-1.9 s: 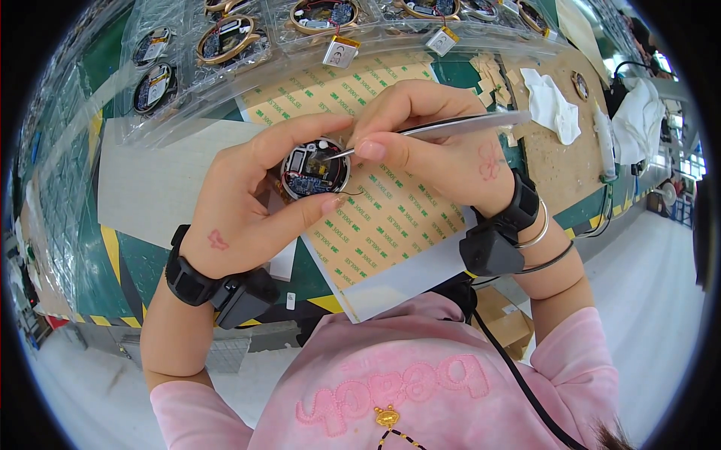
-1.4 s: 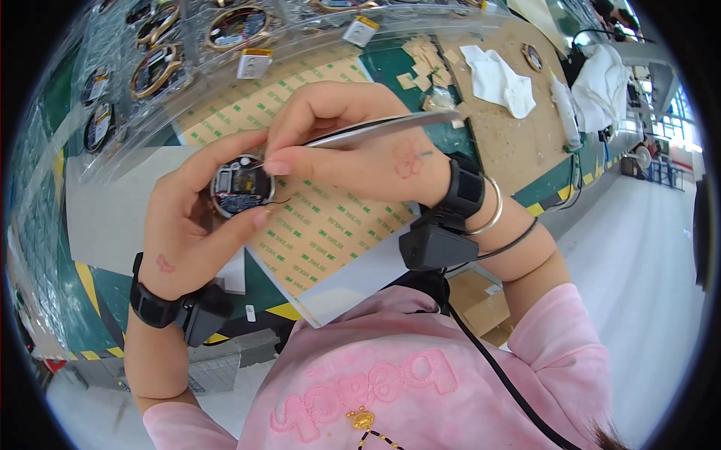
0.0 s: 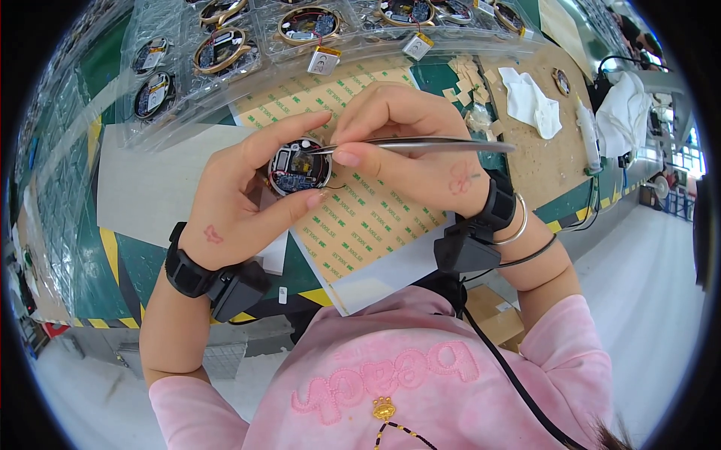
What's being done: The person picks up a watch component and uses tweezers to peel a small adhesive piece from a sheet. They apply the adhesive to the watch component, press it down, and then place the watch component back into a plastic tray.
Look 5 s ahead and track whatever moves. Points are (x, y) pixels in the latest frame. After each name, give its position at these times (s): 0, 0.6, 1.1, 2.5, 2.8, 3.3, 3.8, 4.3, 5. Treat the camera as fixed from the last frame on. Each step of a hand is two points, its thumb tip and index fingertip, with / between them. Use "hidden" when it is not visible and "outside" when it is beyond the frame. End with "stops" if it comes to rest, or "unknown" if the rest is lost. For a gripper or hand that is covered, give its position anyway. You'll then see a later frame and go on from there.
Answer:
round open watch case with circuit board: (301, 168) (302, 171) (303, 174) (302, 179) (302, 184) (307, 187) (303, 187) (303, 181) (308, 192)
metal tweezers: (415, 144) (398, 127) (404, 142) (411, 154) (403, 144) (400, 128) (402, 138) (410, 161) (405, 147)
right hand: (345, 161)/(349, 146) (337, 161)/(344, 151) (340, 166)/(346, 153) (346, 177)/(352, 159) (337, 173)/(342, 163) (340, 168)/(347, 159) (346, 178)/(359, 168) (346, 177)/(352, 163) (347, 183)/(353, 170)

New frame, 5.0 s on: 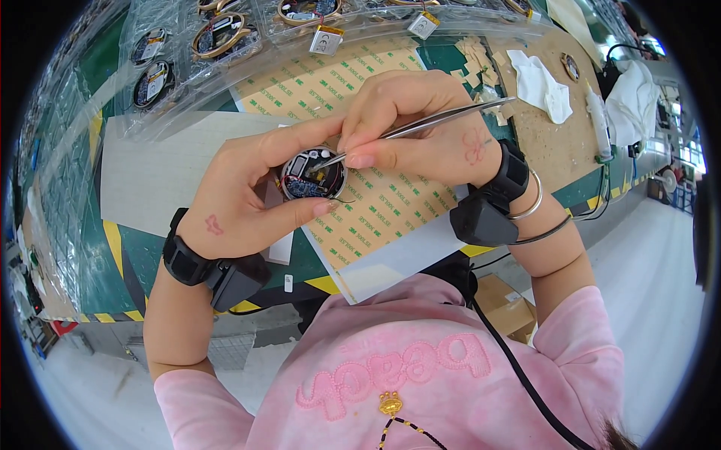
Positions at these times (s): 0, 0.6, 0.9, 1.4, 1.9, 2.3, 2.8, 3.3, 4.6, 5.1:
round open watch case with circuit board: (313, 175) (303, 158) (302, 154) (302, 156) (302, 155) (302, 153) (301, 159) (295, 154) (293, 148) (287, 143)
metal tweezers: (415, 127) (431, 119) (420, 147) (419, 139) (417, 123) (415, 152) (408, 113) (412, 150) (398, 200) (394, 209)
left hand: (325, 207)/(335, 125) (324, 193)/(327, 117) (327, 187)/(322, 118) (328, 184)/(319, 117) (329, 187)/(321, 113) (319, 185)/(311, 110) (328, 185)/(317, 116) (324, 184)/(314, 111) (321, 176)/(310, 103) (320, 172)/(302, 103)
right hand: (354, 166)/(360, 152) (367, 152)/(373, 126) (352, 157)/(354, 140) (344, 151)/(350, 136) (349, 144)/(354, 132) (347, 147)/(349, 133) (347, 132)/(352, 128) (350, 165)/(358, 154) (342, 182)/(341, 169) (340, 183)/(326, 172)

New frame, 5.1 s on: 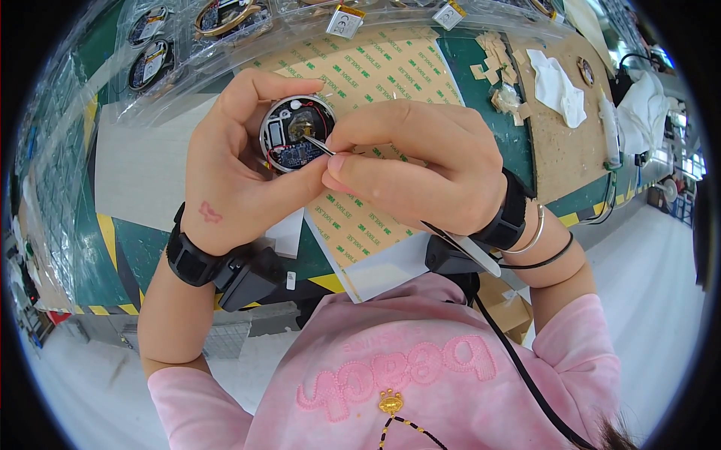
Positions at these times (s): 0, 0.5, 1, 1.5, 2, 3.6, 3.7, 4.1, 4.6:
round open watch case with circuit board: (296, 133) (320, 149) (313, 126) (311, 126) (307, 125) (297, 127) (297, 127) (299, 129) (276, 132)
metal tweezers: (412, 211) (415, 170) (408, 178) (405, 184) (416, 187) (402, 175) (402, 174) (402, 173) (370, 169)
left hand: (331, 166)/(314, 88) (350, 172)/(335, 101) (338, 158)/(333, 94) (338, 159)/(332, 96) (336, 154)/(328, 91) (329, 153)/(320, 97) (330, 153)/(321, 96) (331, 158)/(325, 94) (324, 165)/(309, 94)
right hand: (354, 179)/(341, 168) (362, 183)/(375, 159) (347, 163)/(350, 150) (353, 171)/(347, 158) (347, 162)/(344, 149) (344, 167)/(341, 151) (344, 165)/(341, 149) (343, 165)/(342, 146) (319, 172)/(320, 143)

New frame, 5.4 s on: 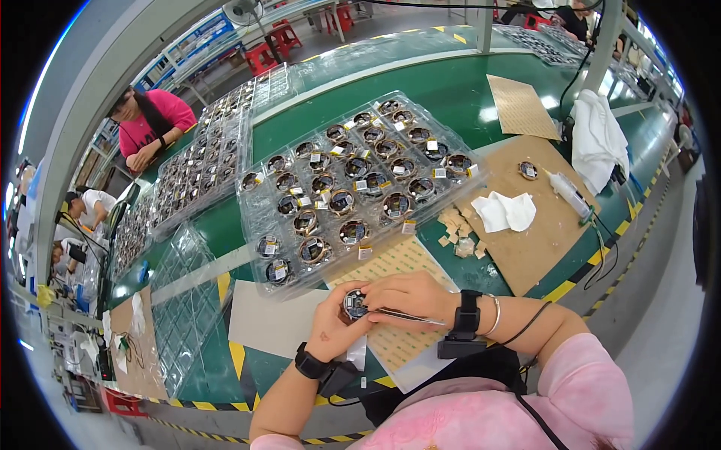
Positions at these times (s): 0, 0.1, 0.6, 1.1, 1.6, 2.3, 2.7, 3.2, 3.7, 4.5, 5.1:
round open watch case with circuit board: (355, 305) (355, 303) (354, 305) (355, 301) (359, 311) (357, 308) (359, 307) (357, 307) (356, 308) (369, 314) (371, 315)
metal tweezers: (400, 314) (400, 313) (401, 316) (413, 316) (422, 326) (415, 307) (410, 312) (422, 329) (425, 334) (414, 315) (410, 316)

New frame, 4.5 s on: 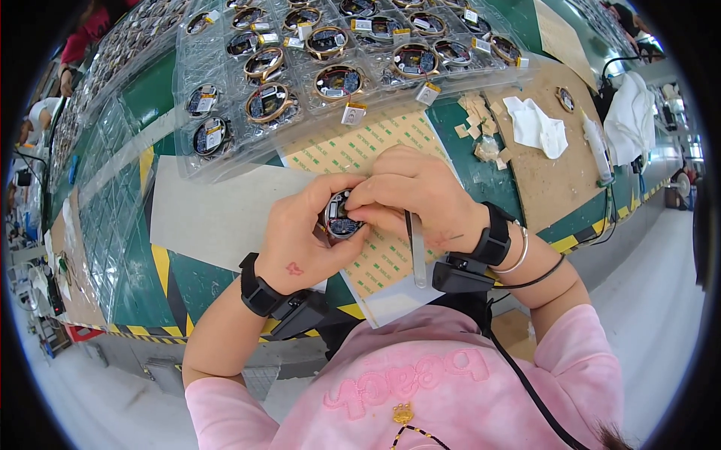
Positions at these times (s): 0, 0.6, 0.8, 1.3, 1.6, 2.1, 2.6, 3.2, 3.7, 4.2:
round open watch case with circuit board: (342, 215) (344, 217) (336, 204) (335, 202) (332, 202) (329, 202) (327, 201) (339, 215) stops
metal tweezers: (413, 231) (408, 232) (465, 201) (419, 222) (408, 235) (427, 263) (417, 252) (403, 228) (392, 240) (386, 241)
left hand: (363, 228)/(359, 180) (363, 229)/(359, 182) (361, 223)/(353, 174) (354, 220)/(346, 169) (354, 220)/(343, 169) (356, 222)/(342, 169) (357, 218)/(340, 169) (361, 226)/(349, 180) (366, 230)/(358, 187) (368, 228)/(357, 187)
right hand: (363, 219)/(358, 204) (362, 208)/(363, 196) (399, 199)/(405, 184) (370, 227)/(374, 208) (366, 229)/(361, 214) (372, 229)/(357, 220) (368, 228)/(361, 217) (358, 222)/(357, 203) (361, 218)/(362, 211) (368, 207)/(369, 202)

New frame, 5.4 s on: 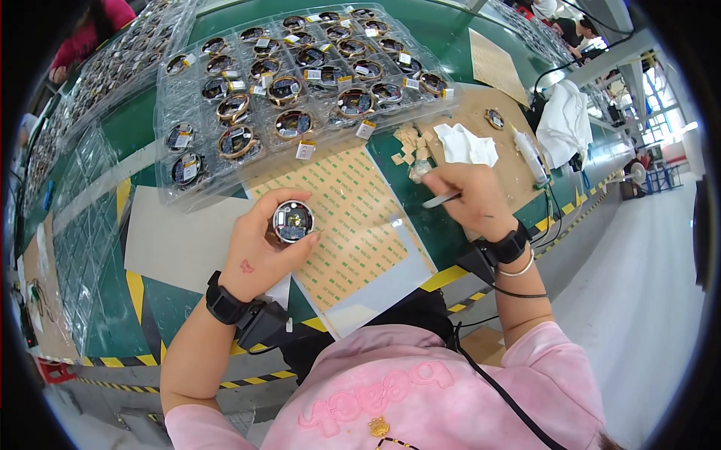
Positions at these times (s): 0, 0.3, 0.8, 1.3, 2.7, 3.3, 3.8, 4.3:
round open watch case with circuit board: (293, 222) (297, 222) (310, 232) (321, 244) (328, 244) (357, 270) (329, 237) (329, 239)
metal tweezers: (448, 197) (465, 210) (457, 228) (454, 229) (452, 236) (462, 234) (406, 204) (402, 210)
small tan adhesive square: hidden hidden hidden hidden (400, 257) (409, 252) (339, 234) (334, 241)
left hand: (313, 238)/(305, 199) (318, 241)/(307, 190) (324, 259)/(322, 206) (327, 268)/(326, 223) (338, 271)/(333, 230) (360, 293)/(365, 252) (334, 262)/(340, 214) (329, 262)/(341, 212)
right hand: (434, 179)/(436, 182) (443, 194)/(435, 208) (433, 238)/(434, 236) (426, 242)/(431, 242) (425, 253)/(425, 248) (438, 243)/(438, 241) (374, 215)/(378, 215) (366, 228)/(368, 224)

